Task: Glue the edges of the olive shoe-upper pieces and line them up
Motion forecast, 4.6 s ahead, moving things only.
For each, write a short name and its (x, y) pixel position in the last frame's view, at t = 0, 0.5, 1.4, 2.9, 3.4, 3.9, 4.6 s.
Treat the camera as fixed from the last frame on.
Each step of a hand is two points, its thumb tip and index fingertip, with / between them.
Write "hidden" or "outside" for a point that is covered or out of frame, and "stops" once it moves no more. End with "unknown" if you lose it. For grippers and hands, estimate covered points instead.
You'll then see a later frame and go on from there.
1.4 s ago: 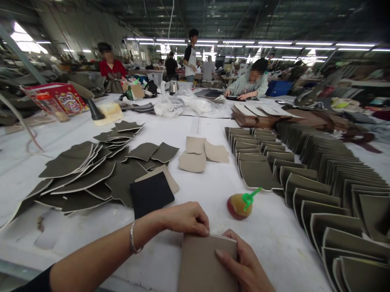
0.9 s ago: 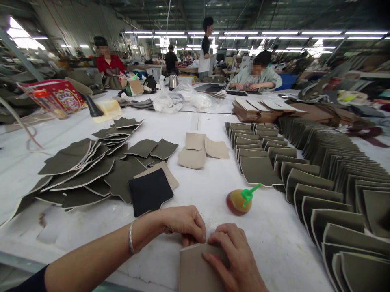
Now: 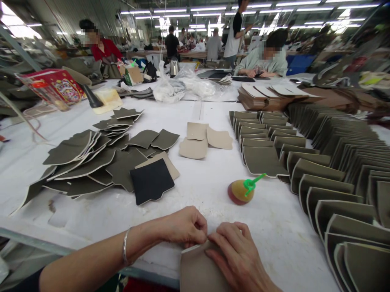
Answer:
beige-backed olive shoe-upper piece: (204, 270) (206, 269) (204, 272) (206, 287) outside outside (201, 291)
left hand: (200, 243)/(202, 244) (200, 239)/(202, 240) (198, 243)/(200, 244) (206, 259)/(198, 254) (208, 260)/(206, 262) (204, 259)/(199, 262) (198, 266)/(194, 263)
right hand: (213, 245)/(210, 244) (215, 242)/(211, 241) (211, 244)/(211, 248) (210, 250)/(213, 259) (218, 262)/(221, 271) (210, 256)/(212, 266) (205, 262)/(211, 273)

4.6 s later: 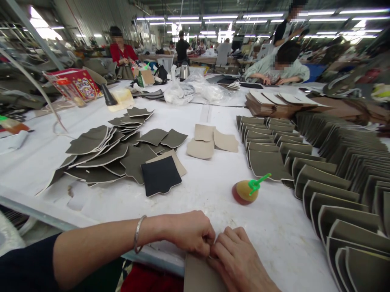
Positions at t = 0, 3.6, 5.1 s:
beige-backed olive shoe-upper piece: (205, 275) (203, 265) (203, 278)
left hand: (204, 253)/(200, 250) (216, 257)/(212, 262) (212, 238)/(214, 247)
right hand: (210, 250)/(215, 261) (215, 253)/(218, 260) (235, 274)/(225, 261)

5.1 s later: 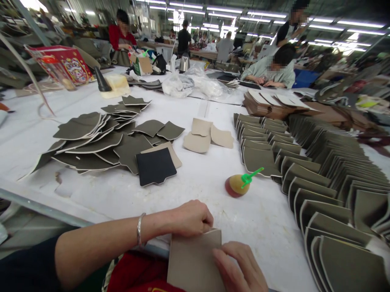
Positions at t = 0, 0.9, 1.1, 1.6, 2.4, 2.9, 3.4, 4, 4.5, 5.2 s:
beige-backed olive shoe-upper piece: (195, 261) (193, 264) (193, 264) (192, 260) (202, 246) (189, 193) stops
glue bottle with green nozzle: (237, 186) (237, 186) (237, 186) (237, 186) (237, 186) (237, 186) (240, 183) (279, 218) (259, 207) (258, 206)
left hand: (205, 226)/(206, 234) (199, 235)/(196, 239) (202, 236)/(197, 238) (194, 230)/(192, 235) (196, 198)/(195, 210) (205, 206)/(205, 196) (201, 203)/(214, 195) (201, 199)/(214, 195) stops
right hand: (225, 258)/(216, 246) (213, 254)/(212, 269) (213, 254)/(216, 271) (199, 237)/(198, 240) (215, 227)/(216, 234) (218, 207)/(212, 205) (230, 185)/(246, 176) (276, 223)/(285, 207) (255, 206)/(263, 195) (255, 200)/(262, 196)

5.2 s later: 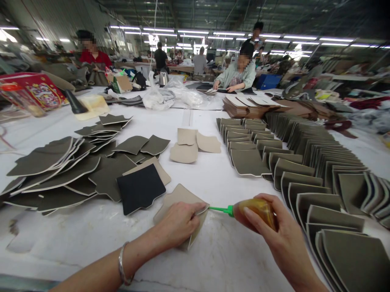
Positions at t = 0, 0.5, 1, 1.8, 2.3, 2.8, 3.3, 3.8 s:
glue bottle with green nozzle: (253, 214) (254, 217) (254, 219) (250, 232) (250, 231) (246, 245) (248, 241) (251, 228)
right hand: (249, 208)/(255, 201) (250, 209)/(256, 205) (250, 209)/(255, 208) (247, 220)/(250, 217) (245, 226)/(249, 223) (244, 233)/(246, 229) (245, 232)/(246, 228) (248, 223)/(250, 219)

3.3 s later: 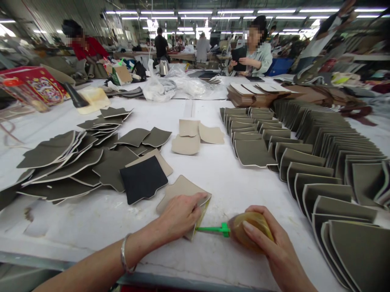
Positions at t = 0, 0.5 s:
glue bottle with green nozzle: (250, 230) (253, 219)
right hand: (247, 222)/(249, 218) (251, 213)/(254, 209)

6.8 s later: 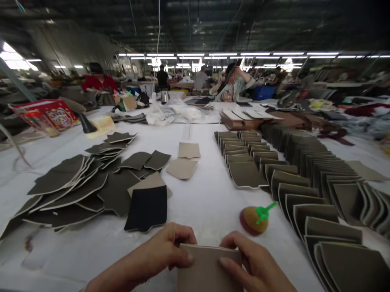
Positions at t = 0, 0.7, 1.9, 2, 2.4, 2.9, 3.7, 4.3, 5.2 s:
beige-backed olive shoe-upper piece: (208, 269) outside outside outside outside outside outside outside outside
left hand: (192, 263)/(192, 256) (197, 272)/(198, 274) (192, 289)/outside (192, 289)/outside outside outside (209, 289)/outside outside outside

